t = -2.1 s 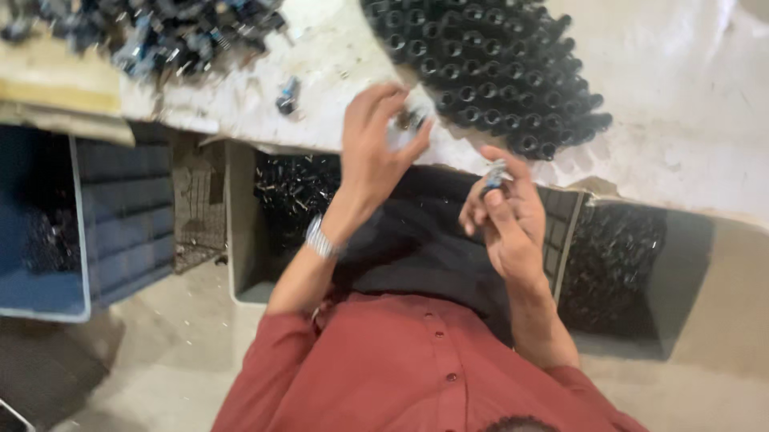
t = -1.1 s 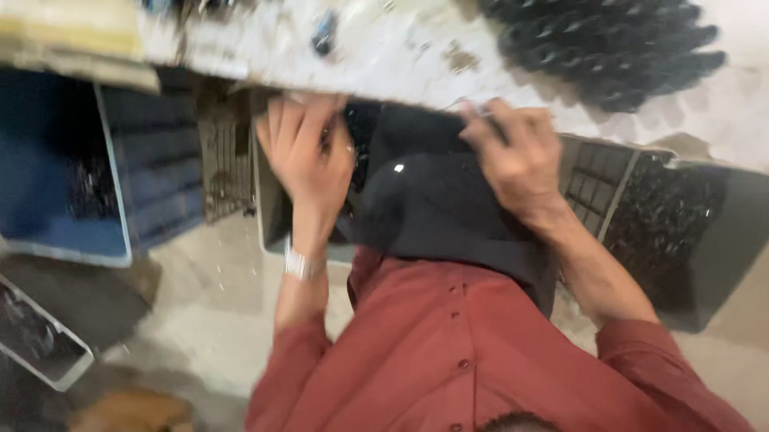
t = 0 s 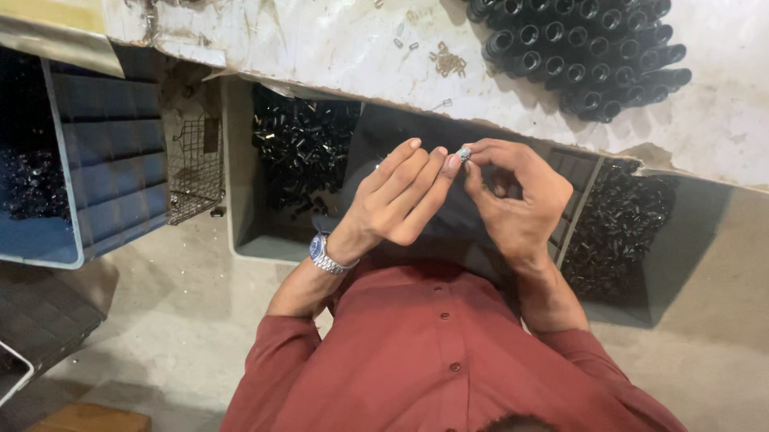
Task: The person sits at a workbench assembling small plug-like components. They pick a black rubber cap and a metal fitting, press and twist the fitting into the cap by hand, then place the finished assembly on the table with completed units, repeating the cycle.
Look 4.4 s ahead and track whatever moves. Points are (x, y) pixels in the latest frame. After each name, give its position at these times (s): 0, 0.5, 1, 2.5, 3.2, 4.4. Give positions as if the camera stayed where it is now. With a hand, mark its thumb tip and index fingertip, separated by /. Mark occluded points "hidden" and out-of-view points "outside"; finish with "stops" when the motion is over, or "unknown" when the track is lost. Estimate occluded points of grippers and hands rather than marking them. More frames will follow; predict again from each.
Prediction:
silver and blue lock core with key: (464, 154) (531, 159) (508, 155) hidden hidden hidden
black cylindrical cap: (499, 46) (499, 46) (482, 135) hidden hidden hidden
silver and blue lock core with key: hidden hidden hidden hidden (475, 159) (525, 139)
left hand: (442, 164)/(449, 156) (481, 114)/(474, 87) (460, 146)/(499, 104) outside (474, 173)/(469, 158) (455, 7)/(442, 4)
right hand: (472, 168)/(480, 162) (539, 159)/(526, 152) (523, 171)/(520, 153) (502, 113)/(508, 103) (490, 163)/(500, 155) (520, 149)/(534, 131)

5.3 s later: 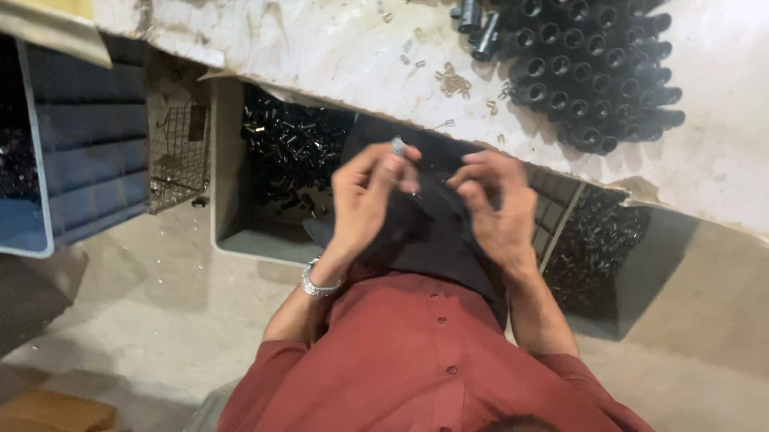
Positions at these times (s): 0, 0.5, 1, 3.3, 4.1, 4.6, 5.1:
silver and blue lock core with key: (398, 148) (353, 125) (328, 118) (397, 74) (431, 145) (431, 133) (514, 178)
left hand: (396, 154)/(412, 146) (357, 140)/(348, 113) (332, 135)/(320, 108) (405, 87)/(390, 55) (429, 150)/(429, 124) (432, 141)/(432, 116) (503, 187)/(506, 172)
right hand: (466, 182)/(479, 158) (436, 140)/(431, 115) (418, 139)/(410, 119) outside (702, 173)/(714, 183) (661, 195)/(681, 176) (580, 213)/(591, 212)

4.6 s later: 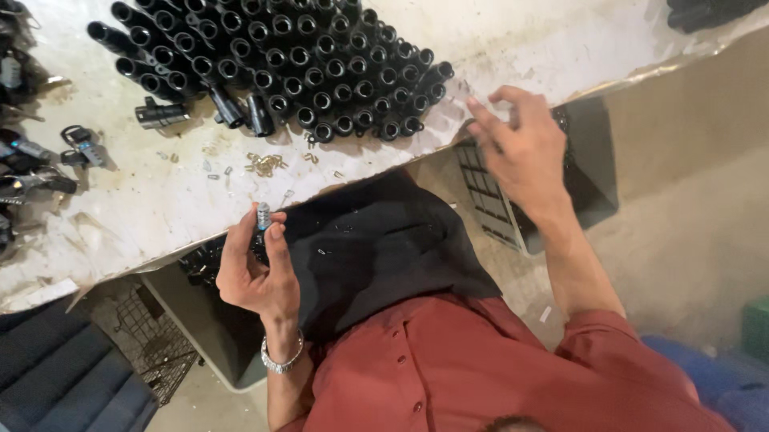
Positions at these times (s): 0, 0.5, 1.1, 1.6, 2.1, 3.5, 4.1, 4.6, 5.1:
silver and blue lock core with key: (263, 217) (345, 207) (352, 224) (358, 223) (346, 211) (334, 208) (343, 212) (314, 225) (323, 223)
left hand: (270, 221)/(252, 205) (346, 217)/(331, 209) (353, 237)/(334, 230) (354, 241)/(337, 231) (339, 229)/(321, 219) (335, 225)/(314, 216) (338, 234)/(321, 221) (320, 239)/(296, 225) (330, 236)/(306, 221)
right hand: (480, 124)/(476, 104) (429, 185)/(431, 181) (362, 216)/(369, 212) (370, 218)/(376, 209) (362, 199)/(357, 193) (353, 201)/(353, 194) (353, 211)/(359, 200) (343, 197)/(332, 183) (362, 201)/(365, 193)

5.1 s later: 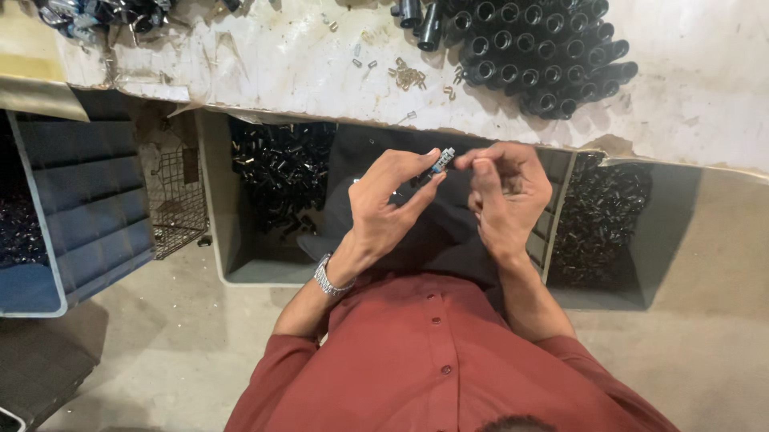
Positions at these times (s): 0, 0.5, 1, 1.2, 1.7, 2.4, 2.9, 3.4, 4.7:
silver and blue lock core with key: (442, 161) (447, 162) (469, 165) (482, 166) (498, 183) (509, 180) (528, 181) (507, 157) hidden
black cylindrical cap: (478, 47) (478, 47) (478, 47) (478, 47) (478, 47) (478, 47) (478, 47) (480, 143) hidden
left hand: (437, 177)/(432, 149) (440, 174)/(439, 157) (443, 183)/(458, 169) (463, 180)/(476, 168) (477, 191)/(493, 179) (491, 191)/(506, 183) (506, 131)/(502, 94) (480, 156)/(467, 149) (437, 49)/(425, 10)
right hand: (482, 161)/(487, 156) (466, 168)/(483, 153) (473, 169)/(482, 159) (489, 173)/(500, 168) (493, 186)/(506, 172) (512, 184)/(527, 181) (537, 189)/(535, 176) (523, 173)/(514, 160) (499, 149)/(497, 141)

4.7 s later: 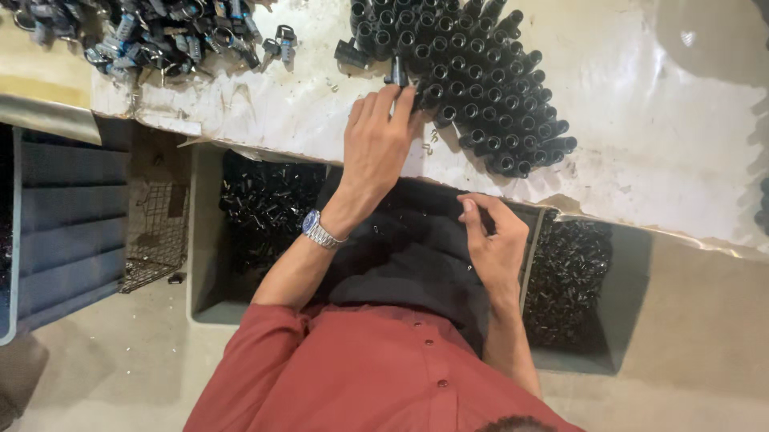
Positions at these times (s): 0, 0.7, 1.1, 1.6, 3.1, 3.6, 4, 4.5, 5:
black cylindrical cap: (406, 101) (448, 178) (465, 167) (463, 158) stops
black cylindrical cap: (396, 72) (396, 72) (398, 70) (375, 110) (362, 108) (362, 108) (383, 114) (415, 194) (391, 165)
silver and blue lock core with key: hidden hidden hidden hidden (393, 185) (409, 202) (465, 210) (434, 203) hidden
left hand: (418, 118)/(410, 89) (429, 190)/(432, 165) (417, 75)/(387, 71) (380, 119)/(366, 98) (376, 174)/(391, 179) (397, 216)/(392, 214) (391, 124)/(377, 94) (403, 208)/(416, 175) (335, 218)/(344, 207)
right hand: (467, 201)/(465, 195) (443, 184)/(455, 164) (452, 169)/(474, 150) (439, 192)/(443, 173) (406, 181)/(410, 173) (416, 201)/(411, 180) (474, 199)/(459, 198) (443, 211)/(443, 202) (372, 234)/(370, 219)

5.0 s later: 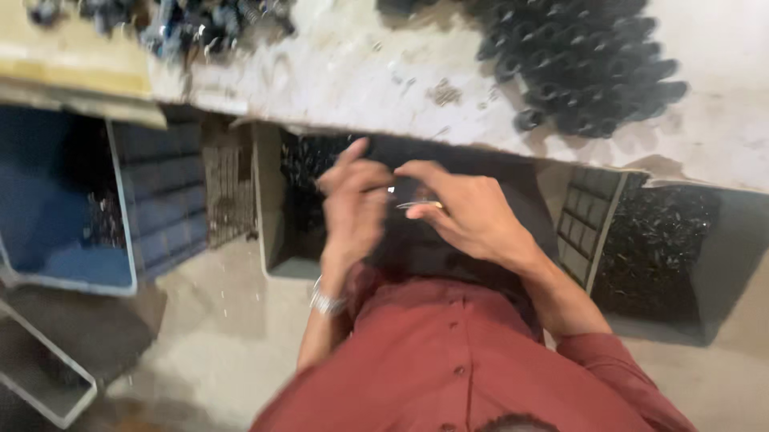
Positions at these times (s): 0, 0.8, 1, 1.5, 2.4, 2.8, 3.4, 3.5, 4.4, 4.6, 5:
black cylindrical cap: (440, 130) (395, 78) (457, 117) hidden hidden hidden hidden hidden hidden hidden hidden
silver and blue lock core with key: hidden hidden hidden hidden hidden hidden hidden hidden (481, 174) (490, 192) (529, 193)
left hand: (383, 188)/(391, 176) (403, 99)/(389, 68) (458, 131)/(450, 100) (490, 126)/(498, 94) (345, 10)/outside outside (349, 19)/(337, 8) (381, 44)/(348, 37) (472, 176)/(467, 178) (484, 195)/(475, 193) (413, 77)/(426, 59)
right hand: (422, 204)/(418, 188) (431, 130)/(419, 91) (478, 189)/(458, 171) (503, 178)/(502, 152) (504, 156)/(508, 150) (496, 165)/(493, 156) (513, 165)/(509, 151) (508, 165)/(509, 149) (490, 177)/(500, 171) (495, 191)/(500, 177) (537, 194)/(536, 178)

